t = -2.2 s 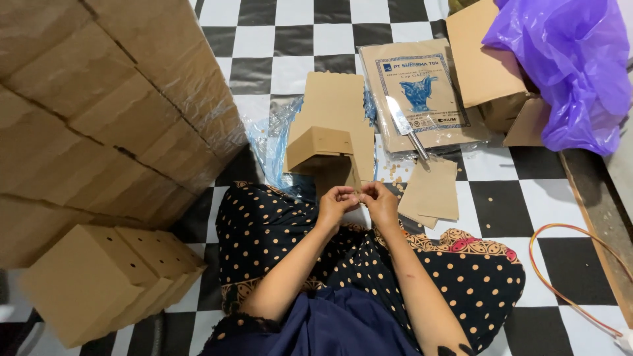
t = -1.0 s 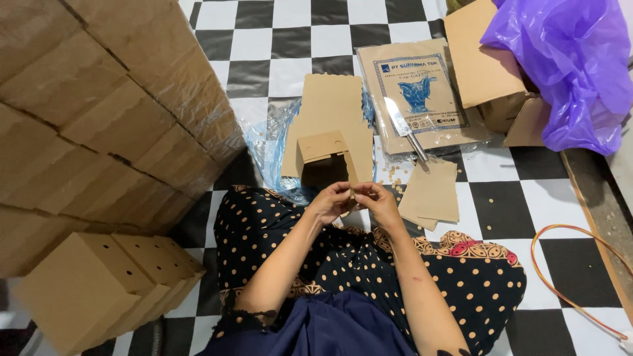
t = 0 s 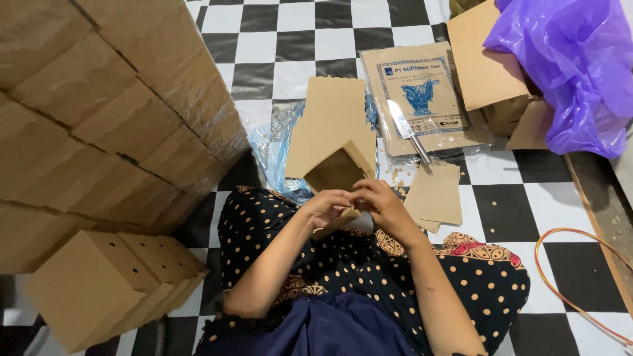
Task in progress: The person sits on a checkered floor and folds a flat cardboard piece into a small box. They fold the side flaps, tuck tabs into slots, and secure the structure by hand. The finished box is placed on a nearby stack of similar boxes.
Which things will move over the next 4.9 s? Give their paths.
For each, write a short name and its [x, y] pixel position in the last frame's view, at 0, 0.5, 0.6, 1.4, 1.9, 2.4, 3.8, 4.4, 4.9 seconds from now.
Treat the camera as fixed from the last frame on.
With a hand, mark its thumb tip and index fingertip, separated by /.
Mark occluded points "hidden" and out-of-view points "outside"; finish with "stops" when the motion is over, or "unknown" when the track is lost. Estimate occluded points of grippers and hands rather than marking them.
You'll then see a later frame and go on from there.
small brown folding cardboard box: [339, 182] [348, 180] [349, 181] [342, 208] [352, 207] [363, 204] [324, 175] [327, 193] [324, 186]
left hand: [350, 204]/[353, 197] [356, 204]/[351, 202] [354, 205]/[349, 203] [340, 193]/[331, 190] [320, 165]/[325, 173] [332, 165]/[344, 176] [362, 200]/[358, 193] [362, 231]/[360, 211] [355, 224]/[349, 214]
right hand: [357, 204]/[351, 200] [354, 198]/[358, 199] [351, 201]/[357, 201] [354, 197]/[354, 181] [389, 173]/[380, 171] [404, 172]/[403, 156] [362, 194]/[363, 186] [370, 189]/[371, 170] [365, 192]/[366, 175]

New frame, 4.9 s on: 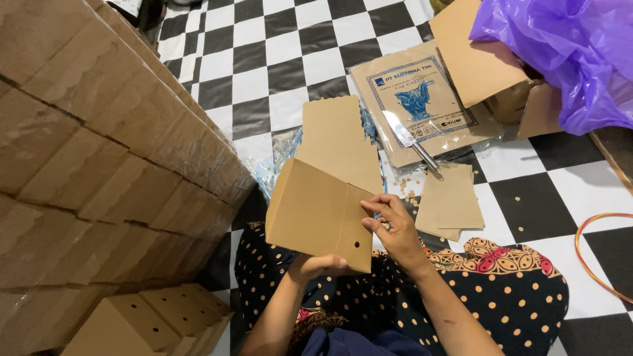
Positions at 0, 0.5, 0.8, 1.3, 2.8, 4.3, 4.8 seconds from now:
small brown folding cardboard box: [320, 219] [327, 221] [303, 205] [315, 185] [329, 177] [338, 177] [337, 176]
left hand: [356, 253]/[351, 242] [354, 265]/[351, 251] [349, 214]/[333, 200] [326, 198]/[323, 202] [313, 170]/[298, 161] [318, 174]/[300, 166] [319, 175]/[303, 167]
right hand: [363, 218]/[361, 201] [369, 212]/[370, 209] [378, 207]/[375, 195] [365, 206]/[374, 190] [436, 197]/[454, 181] [463, 217]/[477, 216] [460, 217]/[478, 216]

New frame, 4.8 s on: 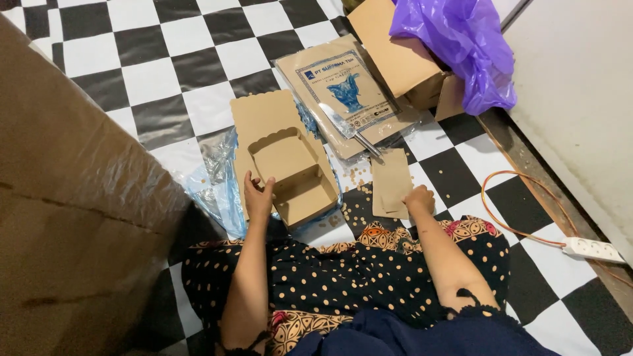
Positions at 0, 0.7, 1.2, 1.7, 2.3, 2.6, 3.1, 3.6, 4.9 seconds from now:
brown paper liner sheet: [395, 180] [405, 172] [381, 186] [373, 172] [382, 171] [388, 185] [347, 186] [306, 156] [301, 202]
left hand: [273, 179]/[249, 173] [265, 180]/[244, 169] [361, 198]/[358, 185] [378, 188]/[375, 178] [372, 191]/[366, 184] [371, 175]/[369, 178] [343, 183]/[333, 180] [273, 172]/[265, 160] [285, 202]/[282, 201]
right hand: [407, 196]/[420, 193] [412, 176]/[420, 171] [393, 190]/[392, 187] [395, 185]/[397, 190] [425, 173]/[426, 171] [409, 179]/[412, 174] [390, 182]/[388, 176] [331, 153]/[343, 141] [309, 187]/[311, 186]

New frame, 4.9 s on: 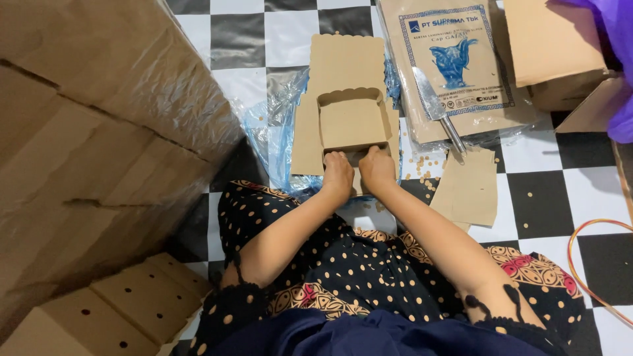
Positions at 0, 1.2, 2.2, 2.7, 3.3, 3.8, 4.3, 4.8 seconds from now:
small brown folding cardboard box: [354, 140] [358, 143] [363, 160] [370, 174] [366, 176] stops
brown paper liner sheet: [357, 173] [346, 184] hidden hidden hidden hidden hidden hidden
left hand: [343, 172]/[340, 170] [327, 161]/[326, 160] [328, 146]/[331, 137] [327, 167]/[340, 148] [343, 171]/[331, 161] [341, 178]/[330, 186] [335, 190]/[330, 173] [348, 170]/[335, 160]
right hand: [373, 163]/[376, 163] [351, 176]/[348, 165] [395, 146]/[395, 151] [403, 168]/[407, 151] [392, 168]/[392, 159] [391, 168]/[393, 163] [392, 174]/[401, 155] [393, 169]/[409, 154]

